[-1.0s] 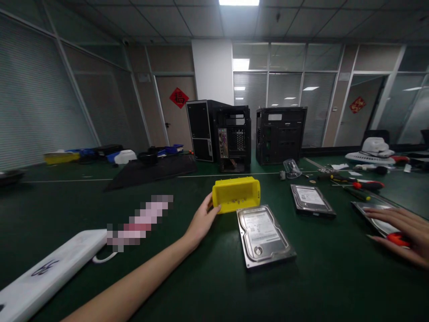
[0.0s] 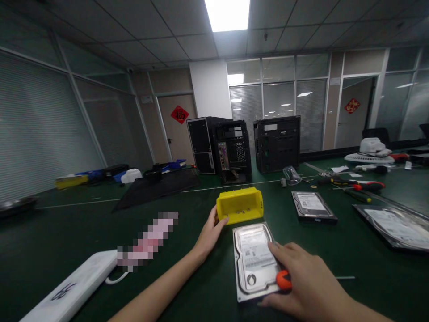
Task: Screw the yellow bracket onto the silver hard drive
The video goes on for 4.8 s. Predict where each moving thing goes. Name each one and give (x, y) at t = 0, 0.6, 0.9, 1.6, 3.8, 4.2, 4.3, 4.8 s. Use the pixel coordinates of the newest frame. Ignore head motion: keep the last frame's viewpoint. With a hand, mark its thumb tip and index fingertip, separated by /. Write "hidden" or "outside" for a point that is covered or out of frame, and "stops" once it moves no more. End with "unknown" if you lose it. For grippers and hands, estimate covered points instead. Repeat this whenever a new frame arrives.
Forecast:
yellow plastic bin: (240, 205) (243, 205) (242, 204) (247, 200) (253, 195) stops
silver hard drive: (257, 259) (256, 259) (257, 258) (257, 238) (259, 231) stops
orange-handled screwdriver: (286, 280) (288, 283) (291, 279) (288, 252) (291, 247) stops
left hand: (227, 217)/(223, 202) (225, 223)/(223, 205) (225, 220)/(224, 205) (230, 214)/(230, 208) unknown
right hand: (269, 306)/(269, 242) (273, 309)/(269, 248) (277, 305)/(266, 250) (276, 270)/(271, 233) (280, 256)/(273, 226) stops

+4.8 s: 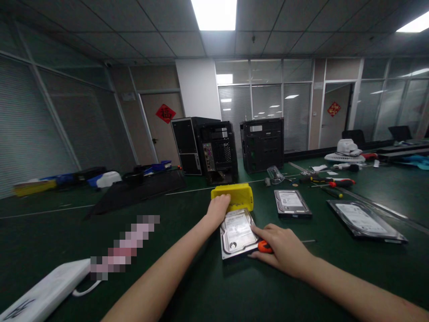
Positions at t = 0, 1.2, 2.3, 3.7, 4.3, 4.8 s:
orange-handled screwdriver: (265, 247) (264, 251) (266, 252) (265, 252) (265, 253) (262, 181)
left hand: (227, 203)/(230, 202) (225, 248)/(231, 241) (223, 258)/(226, 248) (226, 261)/(224, 241) (227, 265)/(226, 244) (228, 265)/(226, 245)
right hand: (255, 254)/(251, 227) (256, 256)/(251, 226) (257, 259)/(252, 230) (257, 259)/(252, 230) (256, 259)/(252, 231) (248, 181)/(239, 183)

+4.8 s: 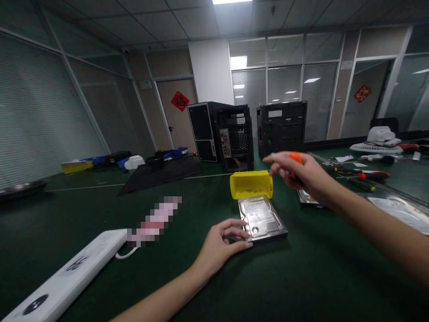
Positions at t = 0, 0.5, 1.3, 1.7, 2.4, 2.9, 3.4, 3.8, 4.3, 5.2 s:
orange-handled screwdriver: (295, 161) (244, 178) (246, 187) stops
right hand: (280, 160)/(266, 164) (234, 186)/(244, 189) (237, 196)/(242, 195) (239, 200)/(244, 197) (238, 199)/(243, 196) (238, 199)/(243, 198) (239, 203)/(242, 198) (239, 201)/(242, 198) stops

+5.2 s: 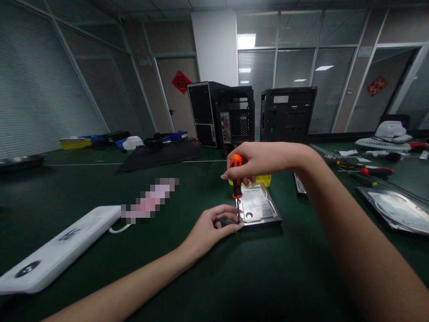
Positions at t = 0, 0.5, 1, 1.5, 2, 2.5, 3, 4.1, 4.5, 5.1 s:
orange-handled screwdriver: (237, 170) (236, 170) (236, 169) (235, 169) (233, 169) (234, 170) (234, 170) (234, 170) (233, 169) (225, 173)
right hand: (227, 182)/(233, 181) (226, 184)/(233, 181) (226, 182)/(232, 181) (223, 182)/(233, 181) (224, 182)/(228, 177) (225, 183)/(231, 178) (225, 182)/(231, 178) (224, 183)/(232, 179) (216, 184)/(231, 174) (210, 181)/(218, 180)

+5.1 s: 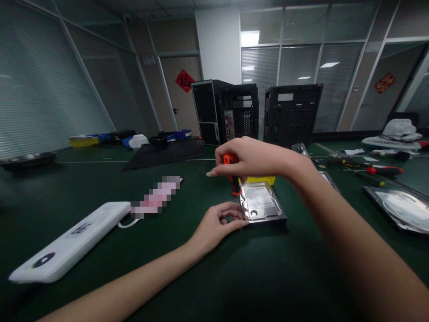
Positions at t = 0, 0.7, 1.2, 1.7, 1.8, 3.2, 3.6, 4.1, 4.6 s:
right hand: (216, 178)/(224, 176) (221, 182)/(222, 178) (227, 180)/(221, 179) (222, 180)/(219, 178) (221, 181)/(220, 179) (227, 181)/(224, 179) stops

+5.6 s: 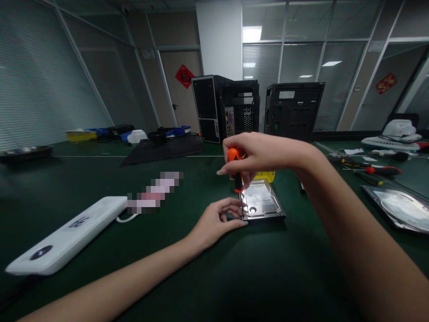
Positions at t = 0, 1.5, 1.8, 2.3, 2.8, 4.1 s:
right hand: (227, 177)/(232, 168) (229, 176)/(230, 170) (227, 175)/(223, 172) (237, 177)/(227, 175) (236, 180)/(232, 173) (236, 184)/(233, 181)

